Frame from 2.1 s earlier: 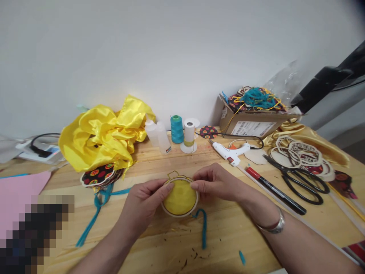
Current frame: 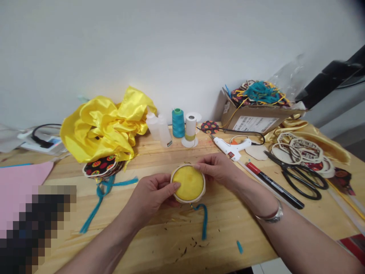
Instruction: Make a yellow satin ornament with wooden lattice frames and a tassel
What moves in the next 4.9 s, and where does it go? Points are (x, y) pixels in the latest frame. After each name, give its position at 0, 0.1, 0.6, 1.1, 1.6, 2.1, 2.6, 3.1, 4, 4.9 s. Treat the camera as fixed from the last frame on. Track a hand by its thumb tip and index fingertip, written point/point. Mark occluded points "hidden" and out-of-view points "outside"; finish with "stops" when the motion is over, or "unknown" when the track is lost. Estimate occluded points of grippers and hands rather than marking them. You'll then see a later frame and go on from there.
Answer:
yellow satin ornament with wooden lattice frames and teal tassel: (188, 183) (186, 180) (184, 177) (185, 176) (184, 175) (185, 175) (185, 174) (183, 177) (184, 178) (184, 181)
left hand: (182, 183)/(185, 180) (180, 181)/(183, 178) (178, 178)/(180, 176) (180, 179)/(182, 178) (179, 178)/(180, 175) (179, 178)/(180, 174) (179, 178)/(180, 174) (178, 179)/(180, 174) (180, 179)/(182, 175) (182, 180)/(183, 178)
right hand: (192, 165)/(195, 173) (193, 161)/(196, 174) (191, 169)/(192, 171) (190, 167)/(193, 174) (189, 167)/(195, 173) (190, 167)/(195, 173) (189, 169)/(195, 174) (189, 168)/(194, 174) (179, 199)/(181, 159) (180, 199)/(178, 166)

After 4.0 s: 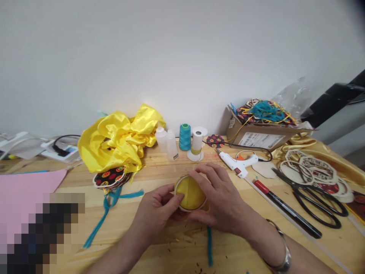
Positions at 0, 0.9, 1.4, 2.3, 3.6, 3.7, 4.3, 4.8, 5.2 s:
yellow satin ornament with wooden lattice frames and teal tassel: (190, 193) (190, 197) (191, 193) (196, 195) (195, 198) stops
left hand: (187, 194)/(188, 190) (188, 195)/(190, 193) (187, 194)/(189, 189) (188, 198)/(191, 189) (188, 201)/(188, 179) (188, 201)/(187, 179) (187, 199)/(189, 188) (185, 196)/(189, 185) (185, 197)/(190, 188)
right hand: (186, 216)/(189, 174) (186, 216)/(185, 180) (198, 179)/(197, 181) (200, 179)/(203, 183) (199, 182)/(204, 188) (200, 183)/(204, 188) (200, 183)/(206, 187) stops

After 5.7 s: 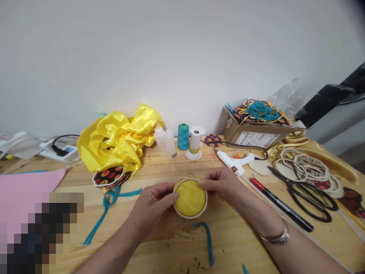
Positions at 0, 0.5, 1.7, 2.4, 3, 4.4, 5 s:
yellow satin ornament with wooden lattice frames and teal tassel: (190, 198) (190, 199) (190, 233) (199, 216) (201, 221) (192, 203) (189, 193)
left hand: (182, 193)/(187, 184) (181, 194)/(186, 185) (196, 224)/(205, 228) (194, 213)/(202, 198) (196, 227)/(202, 191) (189, 210)/(195, 191) (187, 201)/(189, 183)
right hand: (196, 183)/(202, 189) (202, 170)/(200, 183) (204, 214)/(202, 212) (201, 203)/(203, 204) unknown

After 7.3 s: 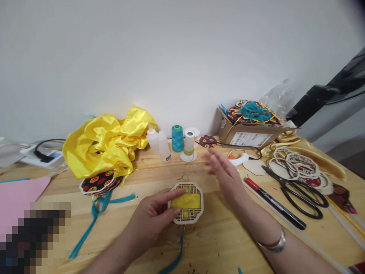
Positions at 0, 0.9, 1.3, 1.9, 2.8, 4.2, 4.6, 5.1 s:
yellow satin ornament with wooden lattice frames and teal tassel: (186, 202) (181, 194) (183, 194) (184, 195) (183, 191) (178, 221) (180, 215) (180, 214)
left hand: (184, 208)/(186, 190) (180, 199)/(180, 182) (180, 200)/(180, 184) (180, 203)/(181, 184) (182, 200)/(177, 181) (170, 233)/(183, 208) (173, 209)/(181, 195) (168, 208)/(174, 199)
right hand: (212, 158)/(207, 152) (190, 185)/(195, 191) (190, 184)/(198, 191) (191, 184)/(198, 193) (190, 183)/(197, 188) (188, 203)/(197, 208) (190, 202)/(196, 208) (191, 201)/(188, 198)

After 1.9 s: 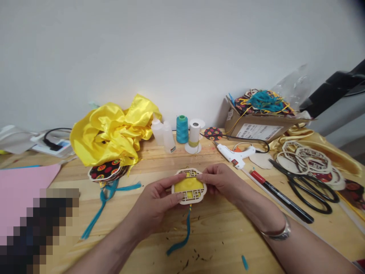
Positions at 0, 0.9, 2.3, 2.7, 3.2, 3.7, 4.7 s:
yellow satin ornament with wooden lattice frames and teal tassel: (189, 186) (188, 183) (183, 211) (185, 205) stops
left hand: (185, 194)/(186, 175) (187, 190)/(181, 173) (176, 221)/(188, 198) (178, 198)/(186, 186) (173, 198)/(179, 189) (170, 197)/(178, 188) (183, 226)/(170, 183)
right hand: (196, 176)/(203, 184) (195, 175)/(202, 180) (193, 194)/(202, 199) (194, 193)/(201, 199) (195, 192)/(192, 189) (196, 191)/(193, 190) (200, 222)/(193, 183)

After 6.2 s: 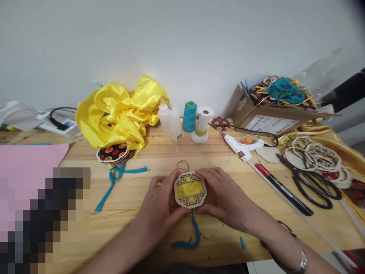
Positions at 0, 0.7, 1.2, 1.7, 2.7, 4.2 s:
crumpled yellow satin cloth: (120, 115) (120, 115) (120, 115) (120, 115) (129, 110) (121, 111)
left hand: (185, 204)/(179, 171) (184, 201)/(182, 177) (181, 200)/(182, 177) (164, 176)/(161, 156) (128, 106)/(127, 112) (183, 208)/(176, 166)
right hand: (200, 207)/(194, 174) (200, 201)/(191, 179) (200, 201)/(189, 179) (205, 200)/(203, 165) (208, 191)/(204, 169) (205, 204)/(200, 169)

